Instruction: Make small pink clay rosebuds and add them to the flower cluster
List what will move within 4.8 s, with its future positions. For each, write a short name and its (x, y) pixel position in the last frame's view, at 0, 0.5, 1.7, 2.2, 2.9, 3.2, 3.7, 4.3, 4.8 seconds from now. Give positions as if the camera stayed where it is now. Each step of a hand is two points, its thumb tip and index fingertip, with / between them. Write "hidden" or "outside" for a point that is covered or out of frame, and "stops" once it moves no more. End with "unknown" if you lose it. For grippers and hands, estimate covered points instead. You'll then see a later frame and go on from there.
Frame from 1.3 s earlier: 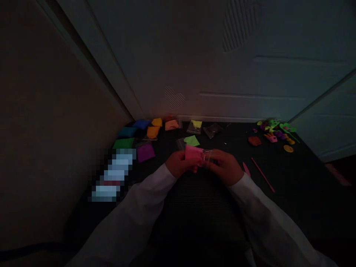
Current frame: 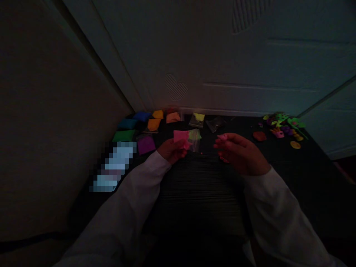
zip bag of pink clay: (184, 139) (184, 138) hidden (176, 135) (197, 155) (200, 158) (201, 160) (204, 158) (204, 157)
right hand: (226, 144)/(224, 138) (222, 140)/(214, 141) (214, 150)/(209, 146) (213, 155)/(206, 154) (207, 150)/(206, 146) (206, 154)/(204, 153) (206, 156)/(205, 156) (209, 155)/(209, 153) (206, 157)/(205, 156)

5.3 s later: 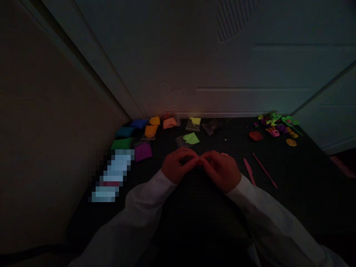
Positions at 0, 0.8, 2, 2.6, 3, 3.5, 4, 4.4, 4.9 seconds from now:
zip bag of pink clay: (200, 162) (201, 158) (168, 137) stops
small lump of pink clay: hidden hidden hidden (196, 154) (194, 160) (210, 150) (199, 151) (200, 153) (199, 154)
left hand: (198, 160)/(198, 160) (193, 156)/(188, 157) (174, 146)/(176, 143) (197, 152)/(197, 156) (195, 159)/(192, 160) (191, 146)/(187, 148) (198, 150)/(197, 150) (200, 153)/(200, 152) (200, 155)/(199, 154)
right hand: (203, 162)/(201, 160) (208, 157)/(207, 157) (200, 156)/(200, 158) (199, 156)/(198, 155) (196, 163)/(196, 158) (210, 149)/(209, 146) (202, 152)/(206, 148) (201, 154)/(205, 150) (200, 156)/(203, 154)

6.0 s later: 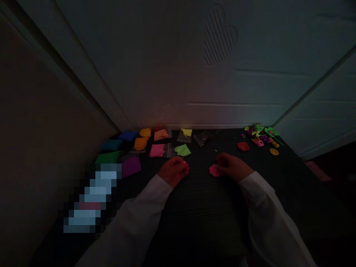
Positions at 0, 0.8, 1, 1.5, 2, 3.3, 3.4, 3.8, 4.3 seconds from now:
pink clay flower cluster: (214, 171) (206, 165) stops
small lump of pink clay: (185, 163) (186, 166) (187, 166) (187, 167) (190, 165) (192, 167) (192, 168) (189, 163) (187, 164)
left hand: (186, 165)/(182, 163) (187, 165)/(184, 164) (187, 164)/(186, 162) (188, 167)/(184, 164) (189, 164)/(188, 162) (193, 170)/(190, 164) (193, 170)/(191, 164) (190, 165)/(188, 162) (188, 164)/(185, 161)
right hand: (217, 167)/(216, 161) (209, 162)/(209, 155) (208, 162)/(208, 156) (227, 146)/(226, 143) (227, 146)/(226, 143) (197, 172)/(191, 167) (197, 173)/(192, 170) (212, 157)/(212, 157) (210, 157)/(208, 152)

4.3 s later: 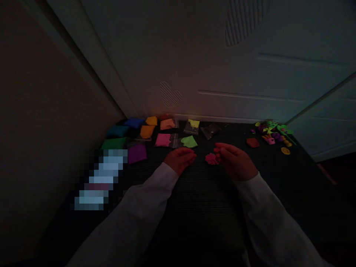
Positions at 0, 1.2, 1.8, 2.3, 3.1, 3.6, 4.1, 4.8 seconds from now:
small lump of pink clay: (194, 155) (188, 152) (197, 158) (196, 164) (193, 161) (193, 154) (192, 154) (189, 151)
tiny pink clay strip: hidden hidden hidden hidden hidden (221, 142) (215, 153) (193, 176)
left hand: (195, 156)/(191, 153) (192, 151)/(190, 151) (196, 159)/(195, 157) (197, 164)/(195, 162) (195, 161)/(192, 160) (190, 155)/(191, 151) (191, 156)/(190, 150) (188, 152)/(188, 146)
right hand: (220, 150)/(217, 145) (211, 150)/(212, 152) (200, 163)/(198, 160) (197, 167)/(194, 164) (198, 168)/(193, 165) (227, 146)/(222, 141) (215, 151)/(219, 152) (196, 179)/(192, 177)

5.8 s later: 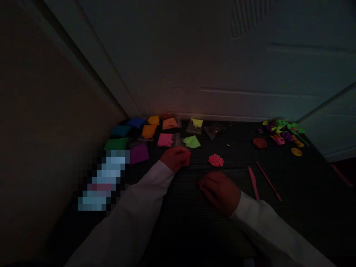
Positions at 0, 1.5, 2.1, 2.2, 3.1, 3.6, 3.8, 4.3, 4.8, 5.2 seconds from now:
right hand: (202, 190)/(198, 187) (201, 197)/(195, 181) (202, 201)/(198, 178) (203, 201)/(199, 178) (201, 205)/(197, 179) (201, 203)/(197, 180) (202, 202)/(197, 179) (202, 206)/(196, 181) (197, 215)/(190, 187) (196, 216)/(192, 185)

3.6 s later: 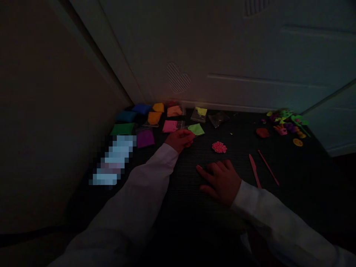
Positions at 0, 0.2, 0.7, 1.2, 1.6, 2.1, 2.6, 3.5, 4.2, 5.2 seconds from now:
right hand: (204, 183)/(200, 164) (204, 183)/(200, 163) (205, 186)/(200, 164) (200, 193)/(194, 169) (199, 194)/(195, 168) (200, 194)/(195, 167) (199, 190)/(196, 166) (200, 191)/(196, 167) (199, 190)/(195, 167) (201, 168)/(201, 166)

